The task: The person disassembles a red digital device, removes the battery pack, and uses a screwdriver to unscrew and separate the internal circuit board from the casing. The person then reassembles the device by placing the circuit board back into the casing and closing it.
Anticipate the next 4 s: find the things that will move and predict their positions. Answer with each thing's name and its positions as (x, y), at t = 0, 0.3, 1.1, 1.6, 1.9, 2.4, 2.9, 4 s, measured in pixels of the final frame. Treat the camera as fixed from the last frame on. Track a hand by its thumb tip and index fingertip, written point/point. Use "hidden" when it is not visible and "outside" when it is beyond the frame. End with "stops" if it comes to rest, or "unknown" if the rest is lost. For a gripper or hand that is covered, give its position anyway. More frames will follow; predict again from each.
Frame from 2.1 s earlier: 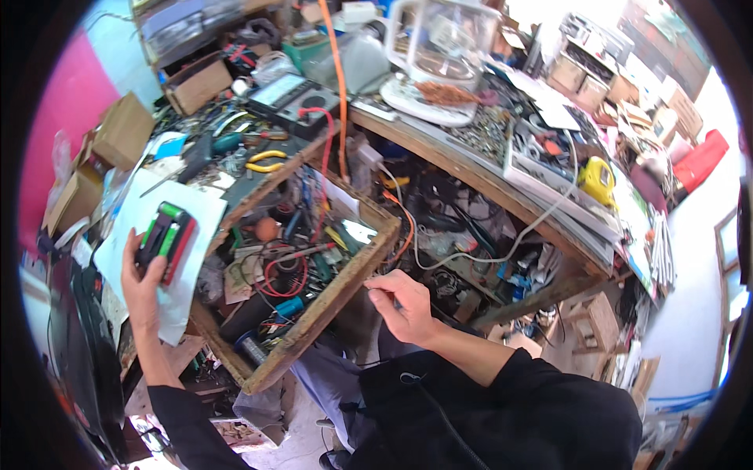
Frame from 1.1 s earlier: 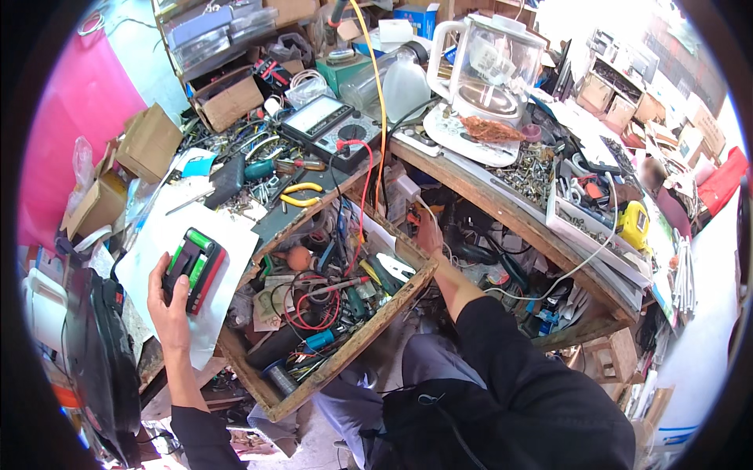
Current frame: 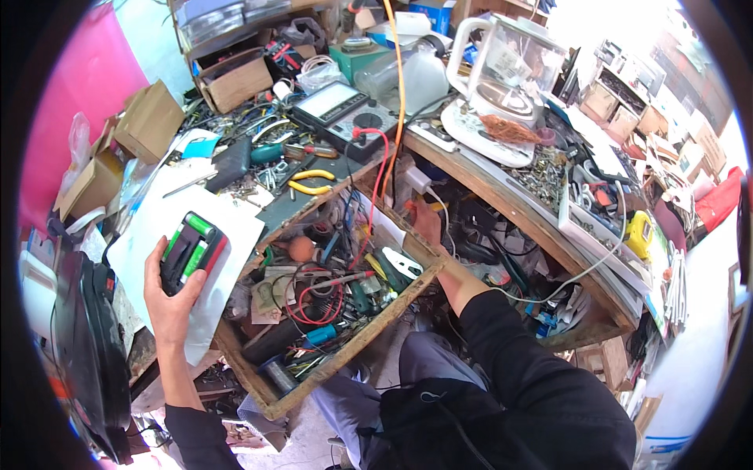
red and black digital device: (193, 254) (200, 250) (196, 246) (193, 244) (191, 243) (191, 236) (193, 237) (198, 237)
green AA battery: (193, 261) (206, 254) (205, 260) hidden hidden hidden hidden (195, 163)
green AA battery: (172, 244) (179, 241) (175, 237) (174, 237) (173, 234) (172, 233) (175, 231) (179, 229)
left hand: (196, 272)/(167, 240) (215, 271)/(171, 232) (215, 275)/(156, 224) (205, 267)/(152, 227) (205, 267)/(153, 229) (200, 265)/(156, 233) (210, 268)/(159, 232) (217, 265)/(164, 230)
right hand: (410, 211)/(413, 206) (403, 211)/(415, 205) (413, 242)/(405, 236) (195, 273)/(196, 267) (198, 271)/(198, 263) (190, 276)/(187, 266) (201, 276)/(196, 270) (208, 152)/(201, 149)

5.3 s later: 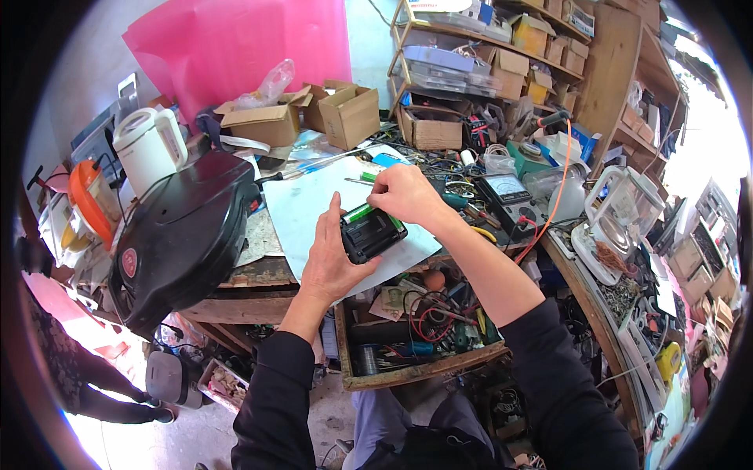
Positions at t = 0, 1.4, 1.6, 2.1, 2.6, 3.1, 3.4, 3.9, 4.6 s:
green AA battery: (359, 214) (352, 215) (353, 212) (349, 213) (357, 213) (357, 215) (357, 213) (356, 209) (376, 157)
dark metal tweezers: hidden hidden hidden hidden (456, 184) (384, 186) (380, 189) (389, 178) (398, 156)
left hand: (375, 260)/(333, 191) (368, 260)/(332, 195) (369, 259)/(333, 193) (366, 257)/(332, 195) (371, 257)/(342, 197) (369, 259)/(341, 199) (370, 259)/(342, 199) (371, 258)/(345, 206) (377, 257)/(344, 200)
right hand: (373, 199)/(376, 196) (378, 203)/(370, 204) (373, 203)/(369, 202) (428, 209)/(423, 207) (466, 208)/(474, 204) (379, 191)/(384, 188) (377, 193)/(386, 189) (385, 174)/(385, 179) (388, 166)/(390, 157)

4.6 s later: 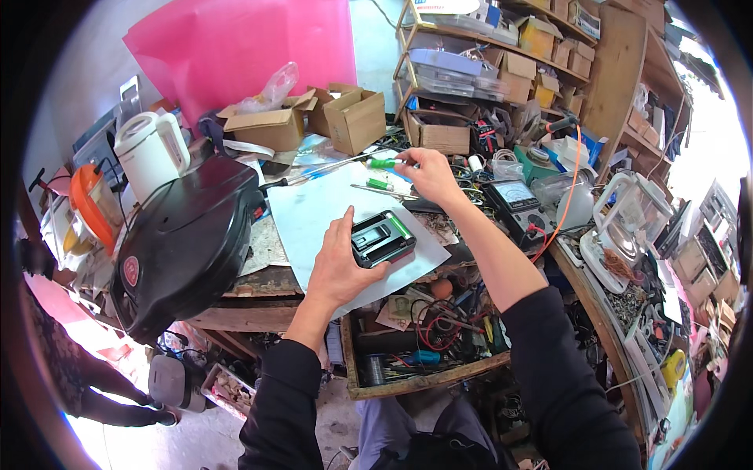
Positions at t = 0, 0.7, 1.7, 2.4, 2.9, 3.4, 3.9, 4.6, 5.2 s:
red and black digital device: (381, 240) (379, 239) (382, 238) (381, 238) (380, 238) (386, 240) (382, 239) (363, 228) (350, 224)
green AA battery: (381, 163) (386, 182) stops
green AA battery: (399, 226) (401, 229) (405, 230) (405, 230) (404, 169) (398, 180) stops
dark metal tweezers: (404, 162) (416, 177) (404, 185) (411, 208) (419, 156) (435, 183) (454, 218) (485, 215) (481, 214)
left hand: (383, 266)/(349, 208) (373, 273)/(355, 207) (375, 271)/(356, 205) (375, 269)/(352, 205) (376, 270)/(354, 208) (373, 272)/(365, 210) (371, 269)/(350, 211) (364, 255)/(320, 197) (358, 246)/(309, 199)
right hand: (394, 173)/(395, 164) (413, 162)/(405, 178) (392, 177)/(397, 193) (393, 206)/(404, 199) (410, 154)/(416, 159) (409, 171)/(409, 167) (460, 223)/(458, 224) (482, 228)/(486, 224) (487, 227)/(490, 229)

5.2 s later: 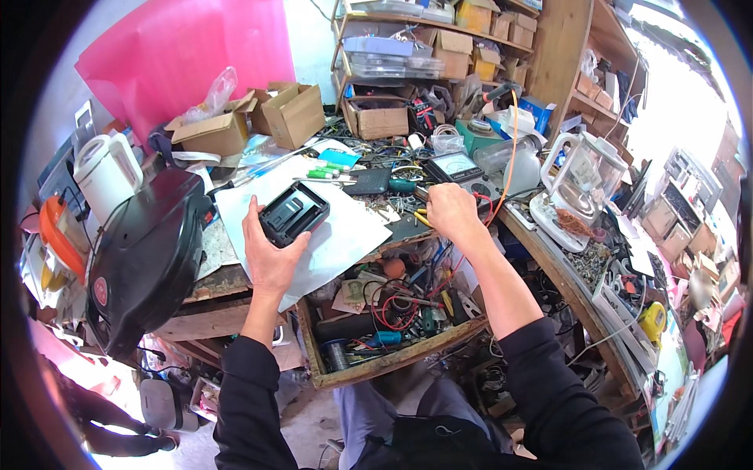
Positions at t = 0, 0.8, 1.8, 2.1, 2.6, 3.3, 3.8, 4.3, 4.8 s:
red and black digital device: (293, 215) (289, 216) (320, 225) (318, 225) (316, 226) (321, 225) (321, 226) (315, 228) (310, 230)
dark metal tweezers: (421, 189) (364, 216) (372, 222) stops
screwdriver with clear and red handle: (432, 197) (432, 197) (463, 178) (514, 173) (486, 228) (438, 251) (400, 266) (356, 245) (306, 220)
left hand: (304, 236)/(252, 197) (301, 237)/(252, 199) (322, 255)/(278, 192) (319, 255)/(279, 191) (315, 257)/(292, 204) (320, 255)/(274, 192) (324, 258)/(273, 193) (330, 254)/(292, 204) (321, 248)/(286, 215)
right hand: (433, 203)/(436, 204) (380, 210)/(387, 213) (461, 178)/(465, 175) (510, 167)/(514, 162) (486, 230)/(512, 196) (451, 259)/(477, 217) (404, 273)/(423, 235) (312, 237)/(320, 221) (296, 191)/(290, 183)

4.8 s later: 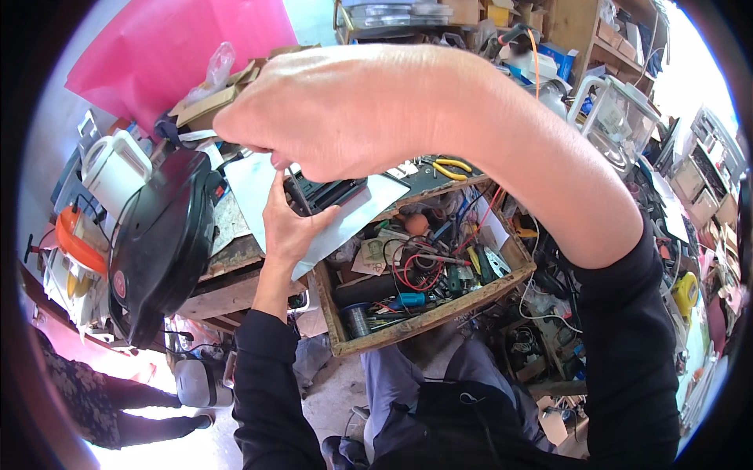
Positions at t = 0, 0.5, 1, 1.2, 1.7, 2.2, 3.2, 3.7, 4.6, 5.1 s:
red and black digital device: (324, 190) (300, 196) (304, 175) stops
screwdriver with clear and red handle: (289, 177) (301, 176) (311, 175) (339, 149) (351, 157) (344, 158) (381, 124) (341, 114) (273, 117) (265, 114)
left hand: (336, 208)/(298, 177) (330, 208)/(293, 174) (322, 199)/(262, 165) (324, 200)/(264, 165) (323, 199)/(262, 164) (322, 199)/(260, 165) (323, 202)/(266, 163) (324, 202)/(255, 161) (321, 202)/(254, 165) (323, 203)/(256, 168)
right hand: (286, 148)/(278, 140) (298, 168)/(297, 154) (302, 141)/(298, 121) (327, 151)/(316, 127) (354, 140)/(353, 124) (355, 137)/(346, 117) (392, 123)/(384, 112) (351, 112)/(346, 105) (270, 90)/(277, 77) (257, 91)/(273, 78)

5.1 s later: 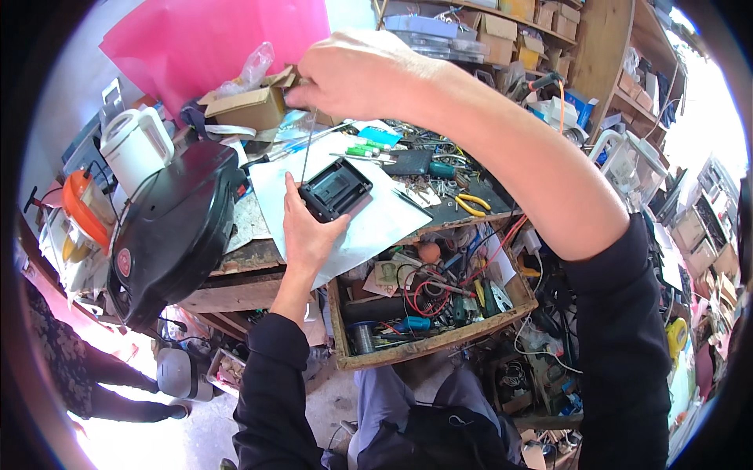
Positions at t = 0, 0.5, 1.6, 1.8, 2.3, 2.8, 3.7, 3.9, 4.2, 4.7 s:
red and black digital device: (335, 190) (337, 190) (342, 189) (339, 190) (340, 185) (338, 184) (309, 175) (286, 152) (263, 144) hidden
screwdriver with clear and red handle: (313, 123) (313, 120) (392, 66) hidden hidden hidden (453, 230) (448, 236) (450, 238) (453, 241)
left hand: (346, 219)/(285, 173) (349, 219)/(286, 174) (347, 223)/(290, 165) (346, 221)/(289, 166) (350, 221)/(295, 171) (343, 218)/(296, 173) (322, 196)/(264, 171) (299, 173)/(254, 137) (299, 159)/(310, 125) (315, 155)/(341, 133)
right hand: (310, 99)/(326, 89) (314, 90)/(317, 85) (393, 56)/(392, 27) (387, 106)/(363, 87) (343, 217)/(341, 214) (342, 221)/(342, 216) (366, 215)/(370, 208) stops

